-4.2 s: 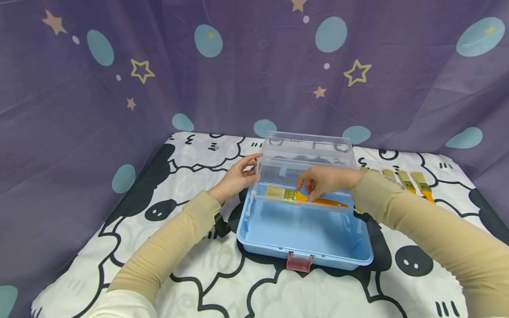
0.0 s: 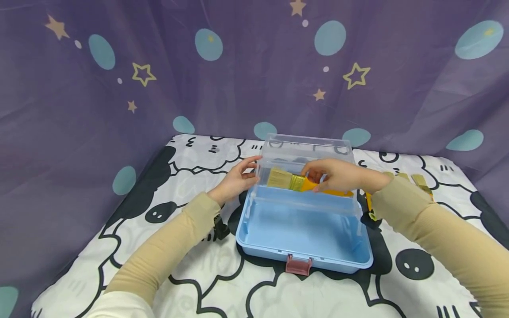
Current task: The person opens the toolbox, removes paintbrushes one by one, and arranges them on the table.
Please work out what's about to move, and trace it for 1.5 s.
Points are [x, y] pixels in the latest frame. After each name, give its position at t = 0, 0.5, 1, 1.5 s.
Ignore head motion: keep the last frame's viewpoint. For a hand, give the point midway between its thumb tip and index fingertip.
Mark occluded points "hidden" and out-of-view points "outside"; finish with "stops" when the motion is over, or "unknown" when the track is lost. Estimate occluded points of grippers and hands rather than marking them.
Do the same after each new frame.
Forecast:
wide paintbrush with orange handle: [308, 185] [312, 182] [315, 183] [320, 181]
right hand: [300, 185] [306, 183] [309, 184] [314, 182]

